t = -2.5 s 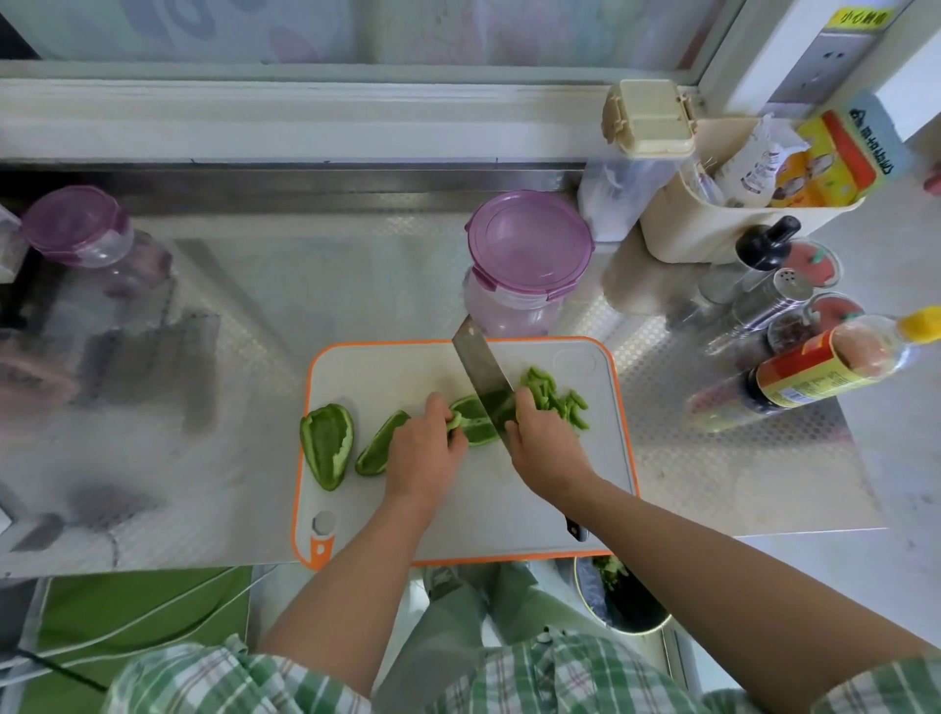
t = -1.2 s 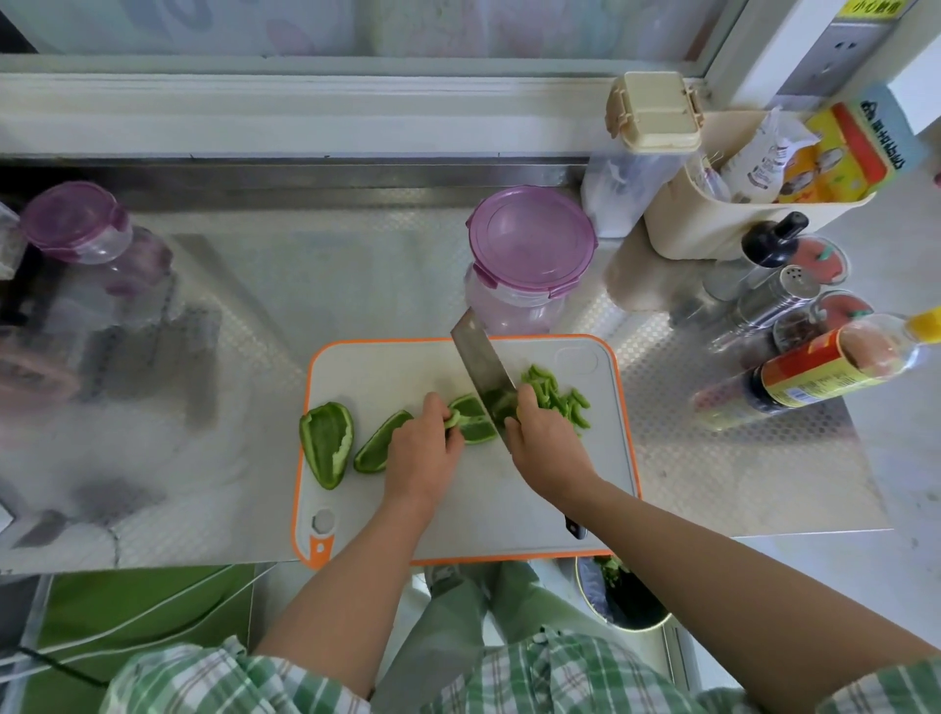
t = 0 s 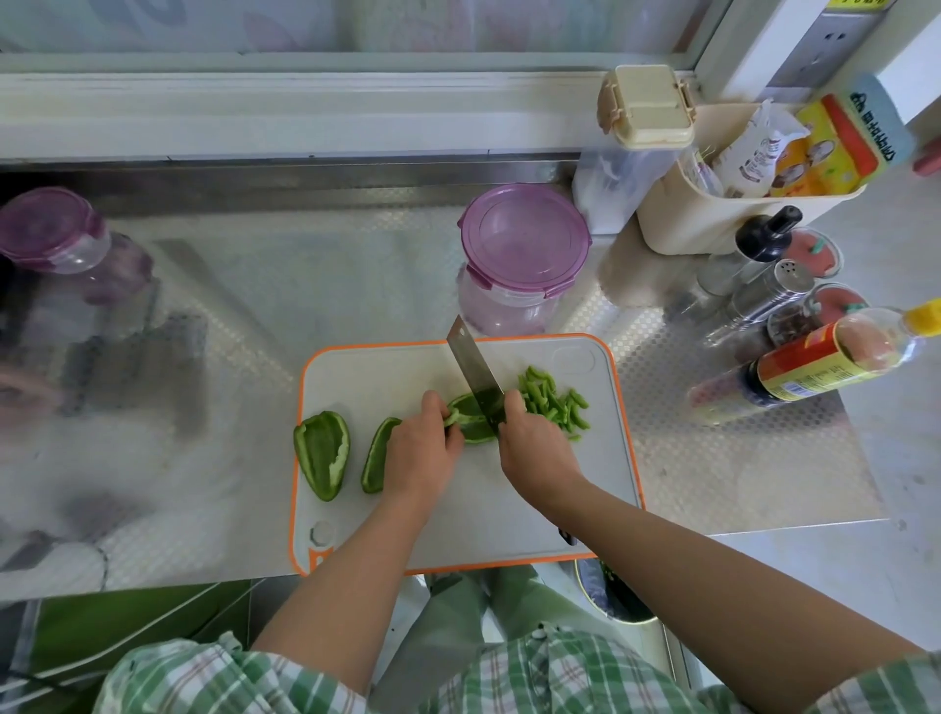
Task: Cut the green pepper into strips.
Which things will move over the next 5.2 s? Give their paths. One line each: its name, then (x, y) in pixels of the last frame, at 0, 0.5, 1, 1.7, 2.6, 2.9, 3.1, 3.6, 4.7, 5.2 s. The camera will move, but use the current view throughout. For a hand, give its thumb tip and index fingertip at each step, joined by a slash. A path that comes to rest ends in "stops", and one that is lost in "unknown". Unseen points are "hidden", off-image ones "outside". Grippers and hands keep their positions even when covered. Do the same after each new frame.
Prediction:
kitchen knife with black handle: (478, 377) (474, 371) (478, 373) (459, 370) (468, 376) (466, 372) (467, 368) (479, 373) (461, 376) (468, 387)
right hand: (514, 426)/(508, 415) (510, 420)/(505, 412) (504, 417)/(507, 406) (504, 424)/(493, 412) (508, 427)/(499, 414) (505, 428)/(496, 412) (504, 419)/(497, 405) (505, 422)/(505, 403) (502, 434)/(494, 404) (510, 448)/(499, 419)

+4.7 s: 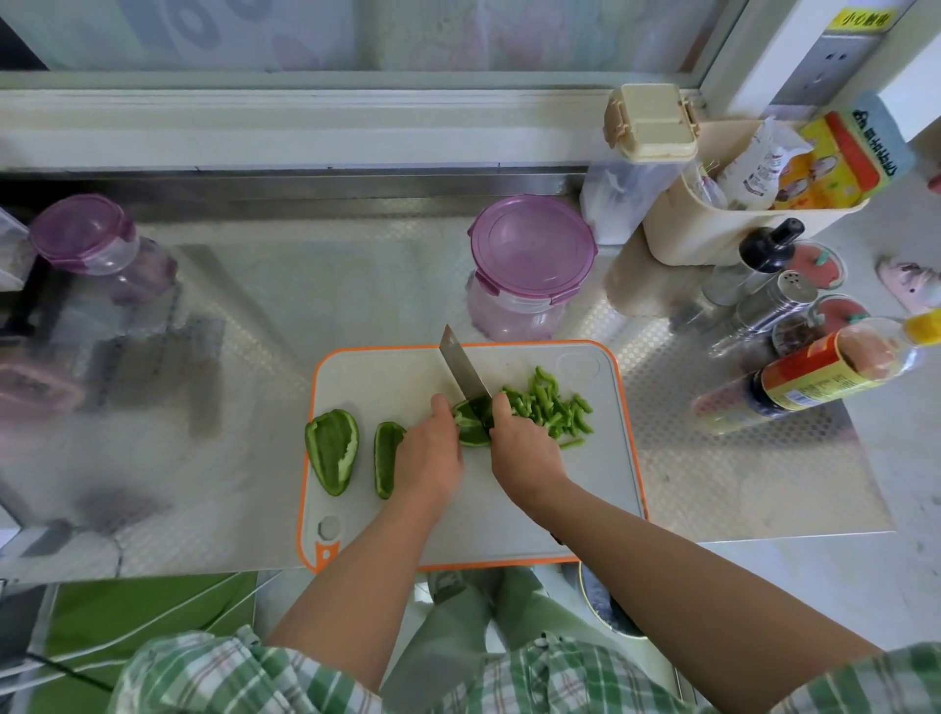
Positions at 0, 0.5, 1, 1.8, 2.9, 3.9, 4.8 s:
kitchen knife with black handle: (468, 378) (474, 389) (489, 369) (467, 377) (479, 374) (466, 377) (451, 386)
right hand: (506, 436)/(499, 406) (513, 449)/(503, 421) (510, 410)/(514, 395) (514, 439)/(501, 418) (507, 421)/(509, 404) (509, 433)/(499, 411) (505, 444)/(487, 415)

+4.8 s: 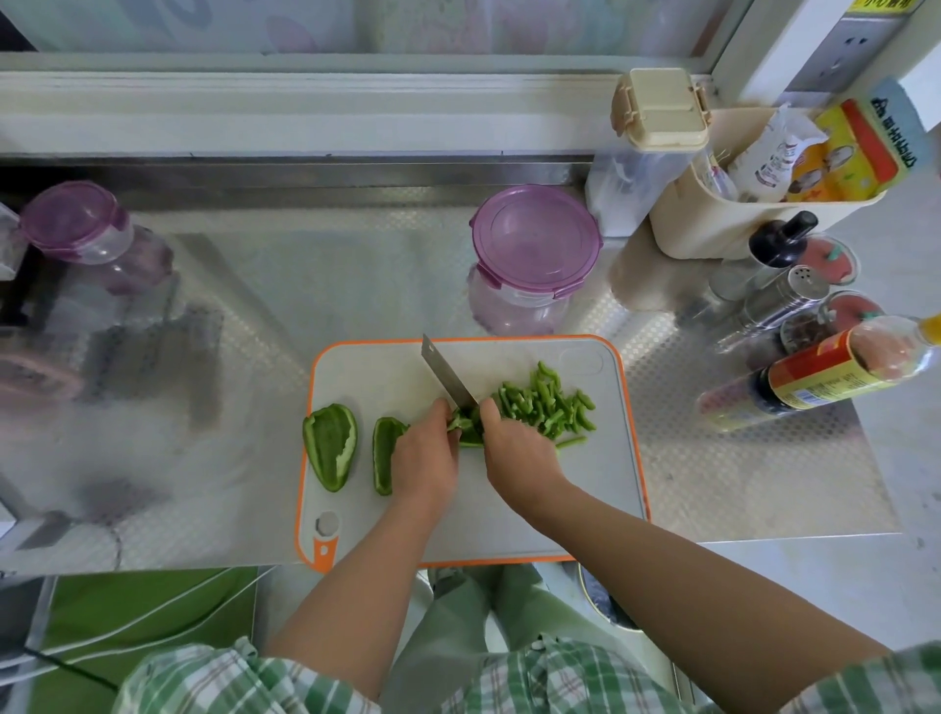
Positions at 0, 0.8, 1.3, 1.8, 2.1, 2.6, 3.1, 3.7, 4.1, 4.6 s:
kitchen knife with black handle: (451, 381) (471, 377) (462, 376) (454, 376) (468, 376) (459, 383) (471, 375) (466, 379) stops
right hand: (507, 441)/(488, 411) (498, 427)/(500, 418) (500, 432)/(493, 414) (495, 428)/(487, 413) (500, 422)/(501, 410) (504, 434)/(494, 417) (498, 422)/(498, 404) (495, 429)/(493, 417) stops

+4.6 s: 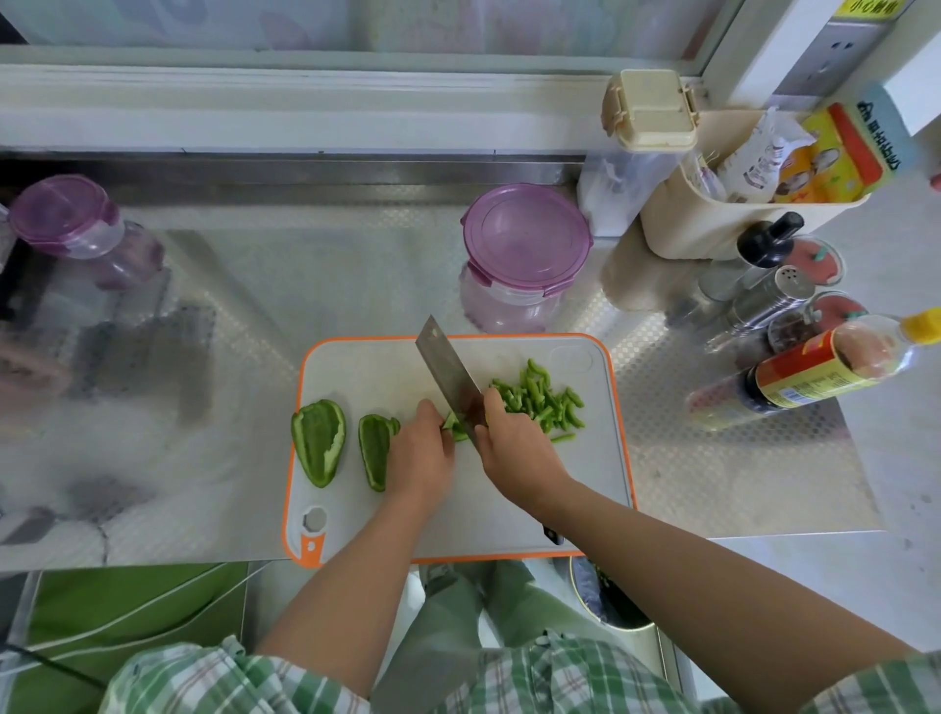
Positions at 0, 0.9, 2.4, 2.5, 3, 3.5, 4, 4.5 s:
kitchen knife with black handle: (453, 377) (458, 373) (449, 371) (446, 376) (431, 375) (449, 375) (444, 375) (465, 367)

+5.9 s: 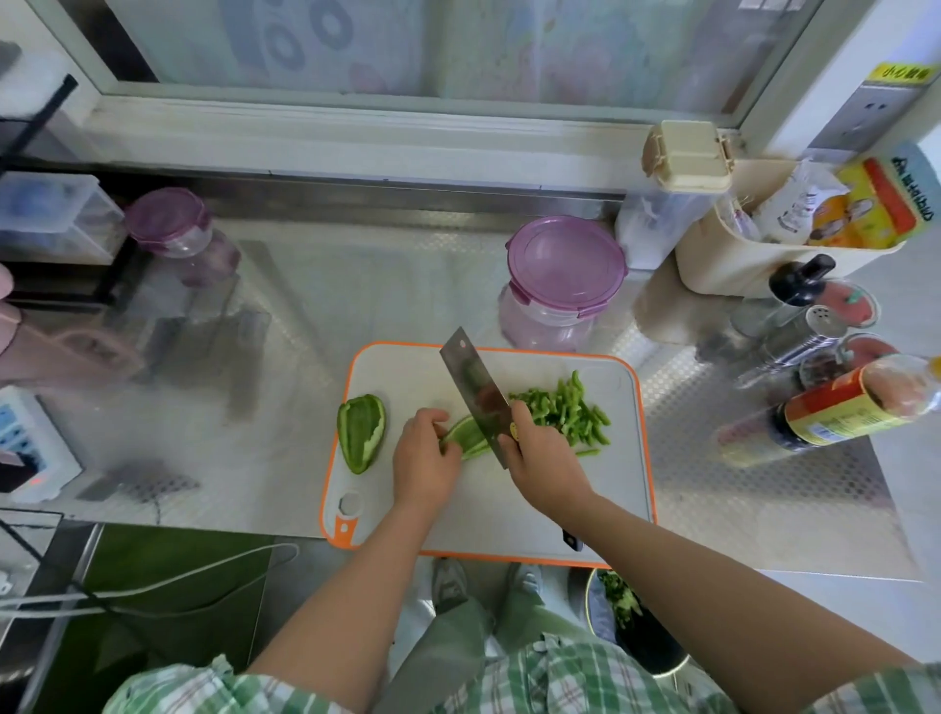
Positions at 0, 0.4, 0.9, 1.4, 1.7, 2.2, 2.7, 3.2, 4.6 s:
left hand: (450, 443)/(448, 421) (464, 437)/(443, 437) (454, 426)/(448, 419) (457, 422)/(451, 417) (454, 425)/(443, 422) (462, 423)/(456, 420) (460, 428)/(452, 425) (460, 429)/(449, 426) (452, 436)/(443, 434)

